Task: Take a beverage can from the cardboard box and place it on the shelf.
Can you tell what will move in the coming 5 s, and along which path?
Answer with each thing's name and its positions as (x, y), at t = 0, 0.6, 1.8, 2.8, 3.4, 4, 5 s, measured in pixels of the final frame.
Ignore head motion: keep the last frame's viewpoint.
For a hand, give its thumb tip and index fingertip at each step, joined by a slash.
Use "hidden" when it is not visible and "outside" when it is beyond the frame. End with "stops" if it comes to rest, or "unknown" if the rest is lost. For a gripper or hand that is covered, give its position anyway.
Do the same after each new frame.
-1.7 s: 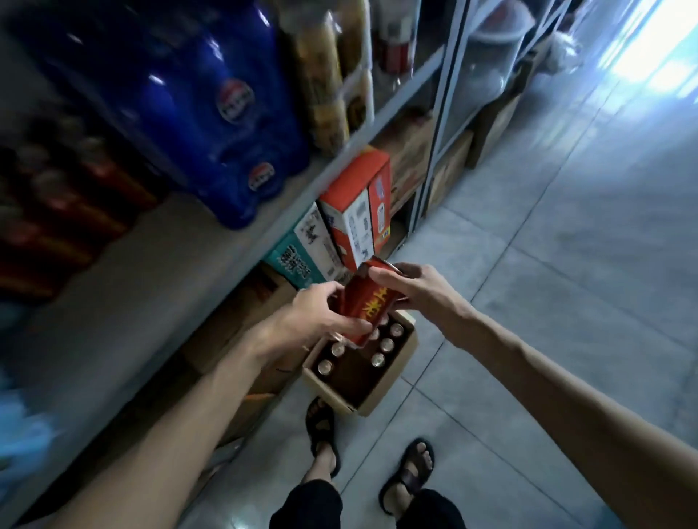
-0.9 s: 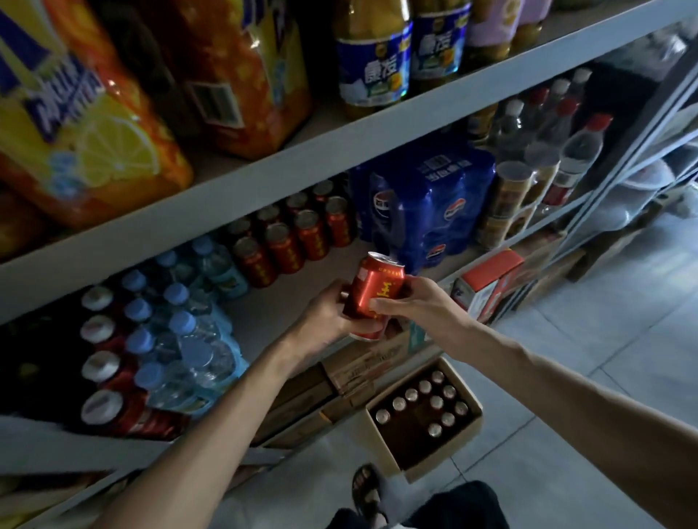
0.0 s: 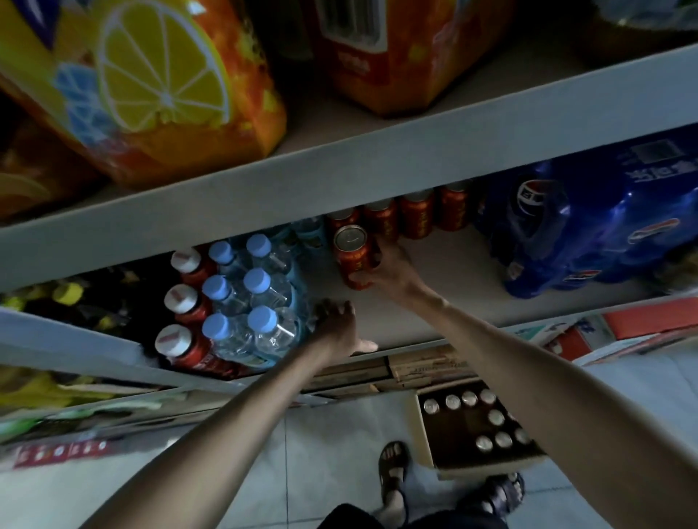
red beverage can: (484, 443) (484, 443) (484, 443) hidden (476, 443) (616, 480) (447, 349)
left hand: (375, 344)/(343, 301) (376, 353)/(344, 296) (446, 342)/(454, 322) (430, 419)/(416, 391) (456, 449)/(459, 418) (589, 516)/(584, 456) (455, 390)/(443, 341)
right hand: (347, 278)/(356, 233) (347, 282)/(362, 244) (460, 360)/(465, 359) (478, 451)/(483, 437) (482, 449)/(487, 435) (646, 465)/(624, 451) (439, 359)/(440, 331)

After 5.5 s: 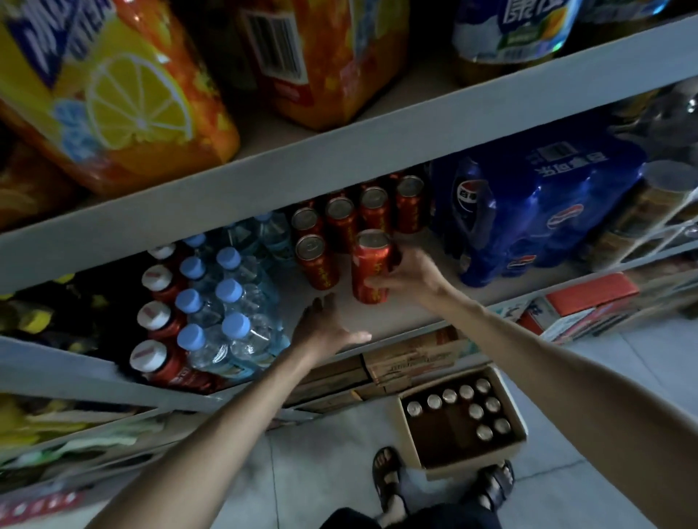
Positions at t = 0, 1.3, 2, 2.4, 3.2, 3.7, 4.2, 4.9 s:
red beverage can: (371, 266) (350, 249) stops
red beverage can: (449, 396) (449, 396) (449, 396) (449, 396) (449, 396) (449, 402) (449, 407) (511, 435)
left hand: (373, 338)/(337, 298) (358, 350)/(324, 301) (358, 350)/(327, 300) (364, 348)/(347, 308) (431, 426)/(433, 402) unknown
right hand: (365, 286)/(372, 247) (342, 268)/(358, 233) (348, 274)/(360, 243) (434, 328)/(435, 313) (492, 463)/(493, 456) unknown

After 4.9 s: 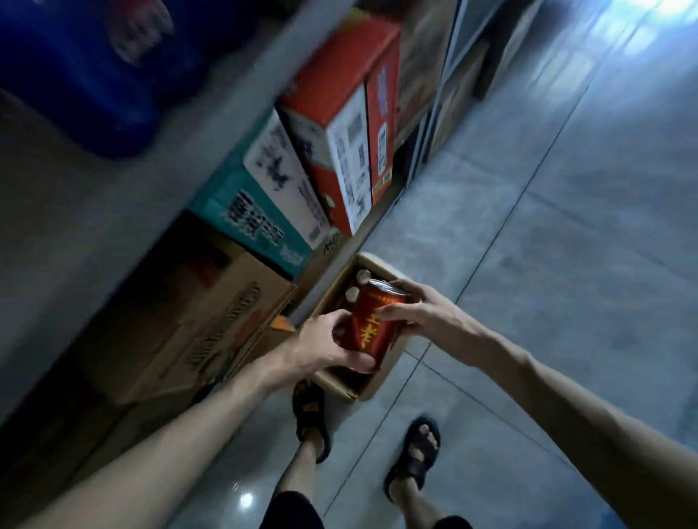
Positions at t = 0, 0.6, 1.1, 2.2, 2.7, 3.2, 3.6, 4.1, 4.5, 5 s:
red beverage can: (376, 324) hidden outside outside outside outside outside stops

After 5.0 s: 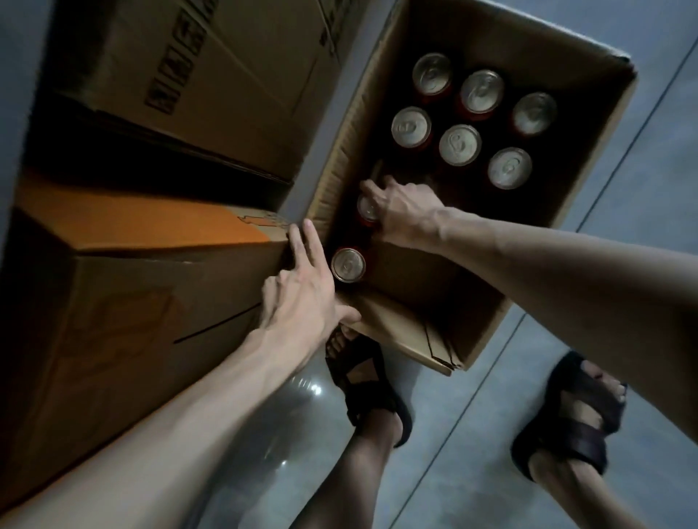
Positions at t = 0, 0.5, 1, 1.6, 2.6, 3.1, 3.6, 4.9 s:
red beverage can: (371, 208) (405, 187) hidden hidden hidden hidden hidden hidden
left hand: (361, 309)/(305, 215) (343, 304)/(302, 216) unknown
right hand: (376, 232)/(367, 179) (390, 212)/(403, 161) unknown

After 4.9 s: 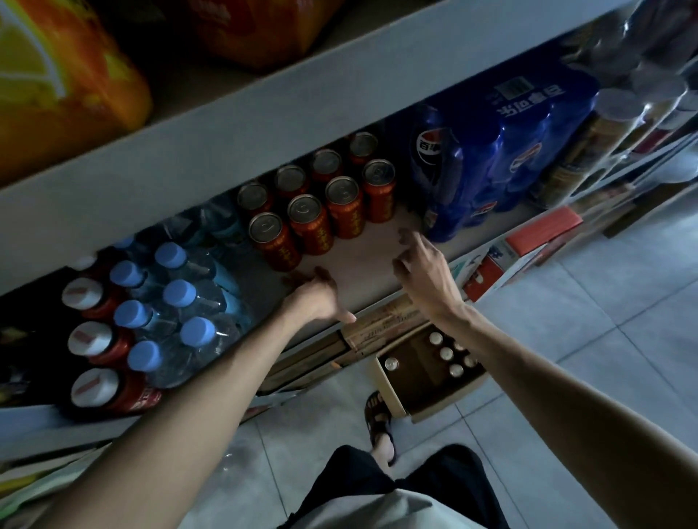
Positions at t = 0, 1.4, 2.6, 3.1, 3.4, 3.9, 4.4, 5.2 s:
red beverage can: (446, 353) (445, 355) (508, 370) (501, 334) (428, 290) (407, 246) (399, 218) (401, 217)
left hand: (357, 311)/(320, 280) (399, 386)/(409, 348) (496, 393)/(497, 372) (496, 383)/(496, 336) (445, 343)/(424, 291) (375, 322)/(334, 268) (354, 325)/(320, 280) (355, 325)/(310, 278)
right hand: (404, 264)/(403, 240) (438, 362)/(449, 351) (515, 350)/(512, 339) (507, 302)/(509, 300) (415, 269)/(429, 264) (385, 266)/(418, 238) (396, 240)/(412, 220) (391, 236)/(423, 232)

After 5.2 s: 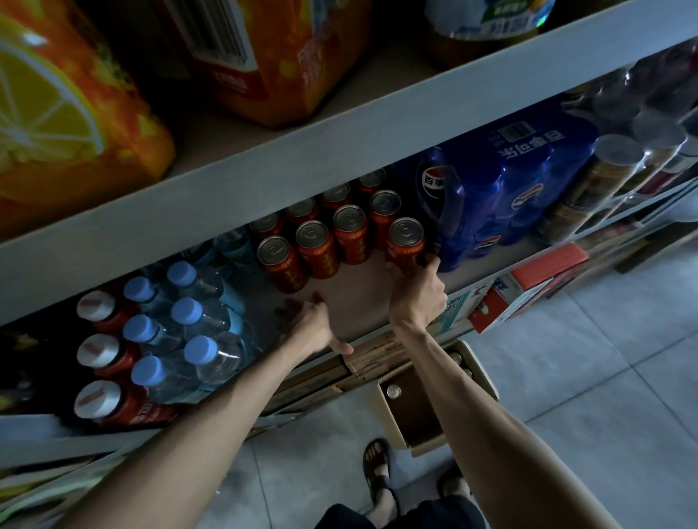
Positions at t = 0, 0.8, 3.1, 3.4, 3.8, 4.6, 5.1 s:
red beverage can: (406, 245) (408, 243) hidden hidden (390, 231) stops
red beverage can: hidden hidden (456, 380) (464, 387) (531, 402) (452, 361) (364, 271)
left hand: (355, 351)/(313, 300) (353, 349)/(316, 303) (403, 404)/(410, 379) (446, 410)/(443, 382) (517, 419)/(512, 403) (448, 376)/(432, 330) (352, 343)/(301, 298)
right hand: (395, 263)/(427, 261) (397, 269)/(431, 258) (450, 386)/(462, 373) (464, 383)/(467, 381) (532, 390)/(515, 378) (426, 344)/(422, 304) (365, 283)/(368, 237)

